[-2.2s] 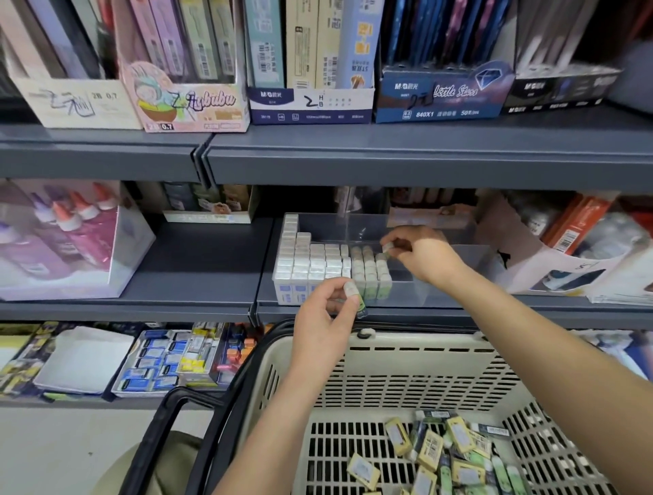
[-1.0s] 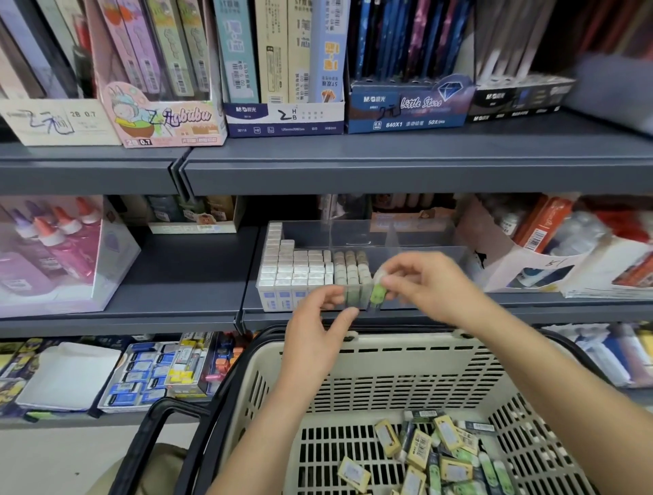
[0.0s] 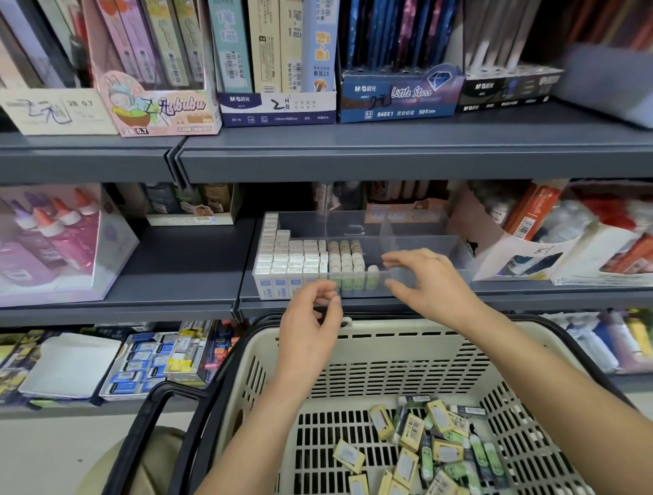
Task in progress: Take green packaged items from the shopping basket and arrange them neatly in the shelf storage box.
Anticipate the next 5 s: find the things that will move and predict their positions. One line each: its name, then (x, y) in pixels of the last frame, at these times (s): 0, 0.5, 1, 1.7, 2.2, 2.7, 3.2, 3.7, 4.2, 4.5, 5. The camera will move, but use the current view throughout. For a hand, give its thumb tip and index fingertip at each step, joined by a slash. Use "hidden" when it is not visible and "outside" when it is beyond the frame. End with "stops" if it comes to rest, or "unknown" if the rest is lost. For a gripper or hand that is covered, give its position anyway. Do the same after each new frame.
bunch of green stick erasers: hidden hidden hidden hidden (379, 424) (349, 430) (367, 429) (364, 436) (375, 427) (377, 431) (370, 433)
left hand: (337, 298)/(341, 287) (398, 410)/(399, 402) (395, 448)/(390, 423) (378, 435)/(377, 425) (383, 406)/(386, 412) (363, 418)/(363, 423) (380, 411)/(378, 411) (382, 425)/(379, 426) (393, 423)/(386, 418) (397, 442)/(387, 425) (397, 434)/(381, 426)
right hand: (386, 276)/(380, 250) (440, 408)/(437, 398) (391, 456)/(392, 432) (428, 423)/(425, 408) (384, 433)/(380, 422) (408, 422)/(407, 416) (416, 468)/(418, 444) (412, 468)/(418, 452) (400, 440)/(397, 434) (450, 418)/(439, 400) (439, 431)/(441, 420)

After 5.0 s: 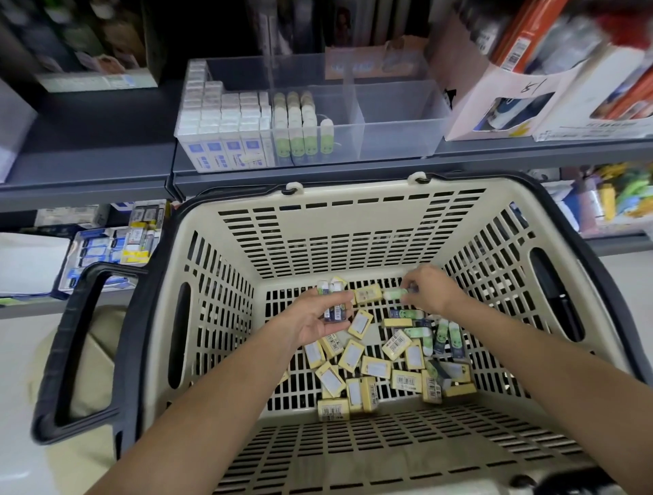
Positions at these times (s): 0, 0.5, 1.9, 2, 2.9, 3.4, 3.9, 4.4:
bunch of green stick erasers: (333, 301) (339, 294) (291, 171) (272, 158) (279, 158) (271, 151) (263, 151) (275, 144)
green-sleeved stick eraser: hidden hidden (363, 142) (355, 88) (321, 115) (321, 115) hidden hidden
green-sleeved stick eraser: hidden hidden hidden hidden hidden (339, 86) (327, 111) (322, 110)
left hand: (357, 299)/(344, 295) (355, 283)/(349, 284) (314, 176)/(302, 162) (299, 160)/(286, 149) (305, 154)/(301, 145) (289, 133)/(283, 133) (278, 146)/(274, 139) (290, 138)/(287, 131)
right hand: (399, 296)/(402, 287) (376, 290)/(372, 288) (369, 123)/(370, 116) (363, 76)/(369, 74) (315, 103)/(301, 101) (347, 68)/(349, 73) (325, 97)/(322, 101) (322, 85)/(316, 95)

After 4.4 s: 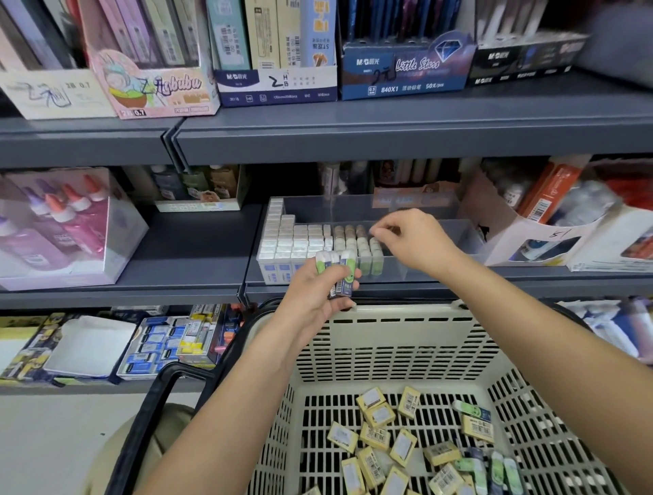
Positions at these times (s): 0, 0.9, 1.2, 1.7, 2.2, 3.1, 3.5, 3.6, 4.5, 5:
bunch of green stick erasers: (337, 272) (331, 262) (329, 266) (340, 263) (325, 257) hidden hidden hidden hidden hidden
green-sleeved stick eraser: hidden hidden hidden (358, 261) (380, 214) (373, 230) stops
green-sleeved stick eraser: hidden hidden hidden hidden hidden (343, 263) (356, 263) (374, 270) (387, 262) (389, 264)
left hand: (349, 267)/(348, 262) (339, 260)/(342, 255) (338, 261)/(344, 258) (354, 260)/(361, 256) (333, 258)/(325, 250) (348, 264)/(341, 250) (359, 269)/(363, 255) (368, 273)/(379, 259) (302, 263)/(295, 249) (391, 325)/(397, 313)
right hand: (376, 226)/(370, 231) (380, 222)/(383, 222) (373, 229)/(373, 234) (366, 247)/(354, 243) (385, 204)/(386, 204) (381, 224)/(379, 223) (380, 246)/(367, 238) (379, 262)/(367, 256) (394, 243)/(386, 249) (433, 287)/(423, 279)

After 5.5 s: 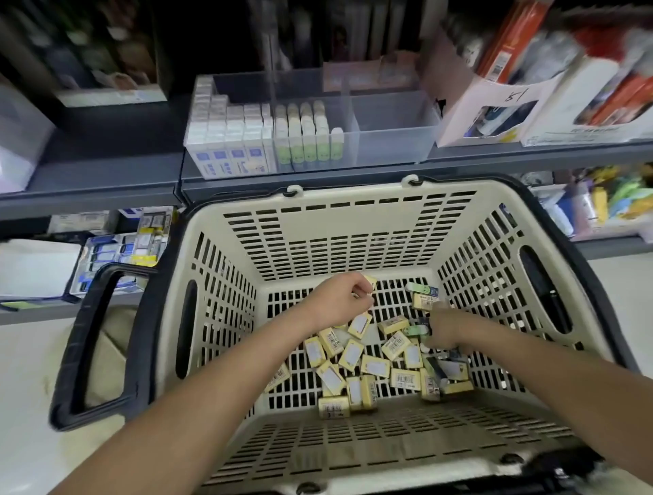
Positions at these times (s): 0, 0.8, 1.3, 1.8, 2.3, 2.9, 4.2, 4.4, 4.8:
bunch of green stick erasers: (434, 339) (375, 320) (366, 314) (350, 311) (341, 288) (289, 150) (287, 144) (293, 147) (265, 134)
green-sleeved stick eraser: hidden hidden hidden hidden (357, 285) (359, 138) (315, 105) stops
green-sleeved stick eraser: hidden hidden hidden hidden hidden hidden (307, 152) (318, 154) (347, 81)
left hand: (372, 296)/(372, 290) (359, 325)/(360, 303) (344, 296)/(341, 305) (363, 289)/(361, 301) (358, 273)/(354, 278) (318, 148)/(309, 150) (312, 148)/(309, 141) (320, 147)/(317, 140) (298, 133)/(292, 143)
right hand: (428, 340)/(435, 317) (363, 341)/(369, 309) (363, 325)/(366, 309) (343, 312)/(344, 286) (352, 291)/(349, 272) (368, 141)/(364, 135) (325, 128)/(311, 116) (325, 137)/(318, 132) (353, 74)/(352, 73)

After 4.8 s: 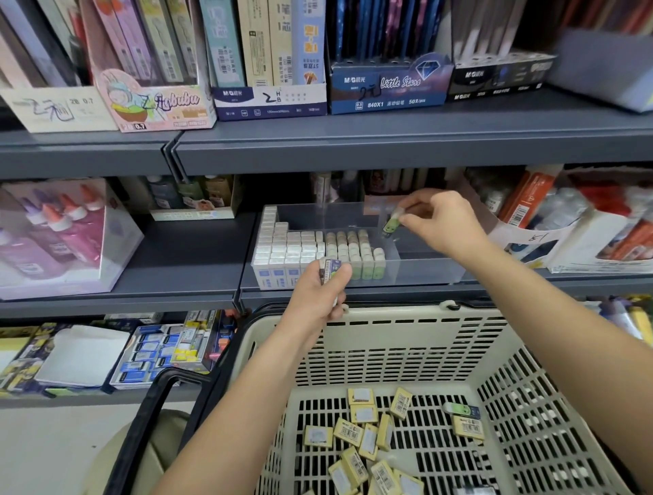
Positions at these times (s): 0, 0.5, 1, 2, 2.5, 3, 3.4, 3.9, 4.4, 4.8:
bunch of green stick erasers: (331, 276) (333, 279) (348, 270) (328, 276) hidden hidden hidden hidden hidden hidden
green-sleeved stick eraser: (392, 225) (377, 248) (377, 248) (377, 247) hidden hidden hidden hidden hidden hidden
green-sleeved stick eraser: hidden hidden hidden (329, 277) (337, 263) (353, 259) (385, 216) (377, 219) (379, 225) (376, 235)
left hand: (350, 263)/(344, 271) (332, 276)/(338, 271) (352, 263)/(358, 260) (328, 267)/(342, 260) (342, 260)/(342, 249) (358, 264)/(358, 249) (345, 262)/(342, 249) (340, 272)/(339, 259) stops
right hand: (396, 218)/(396, 219) (378, 240)/(371, 241) (347, 288)/(351, 238) (384, 217)/(386, 216) (377, 228)/(377, 232) (361, 235)/(360, 242) (391, 214)/(391, 213) (378, 210)/(382, 211) (378, 215)/(379, 214) (375, 230)/(377, 228)

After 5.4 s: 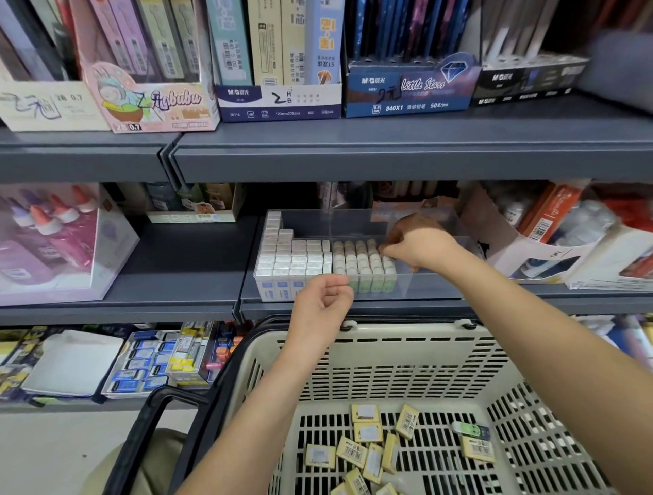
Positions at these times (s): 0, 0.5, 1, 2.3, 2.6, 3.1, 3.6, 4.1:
green-sleeved stick eraser: (470, 430) (470, 430) (467, 429) (404, 426) (392, 376) (368, 299) (363, 295) (389, 282)
green-sleeved stick eraser: hidden outside outside (438, 460) (434, 399) (406, 283) (407, 262) hidden
left hand: (351, 288)/(351, 277) (417, 345)/(426, 339) (415, 411)/(419, 410) (404, 402)/(404, 409) (403, 353)/(405, 351) (380, 280)/(376, 279) (365, 276)/(365, 266) (402, 274)/(378, 231)
right hand: (378, 245)/(391, 254) (449, 354)/(453, 358) (474, 445)/(468, 420) (434, 462)/(435, 457) (427, 396)/(430, 391) (404, 288)/(397, 269) (409, 258)/(403, 254) (387, 259)/(384, 261)

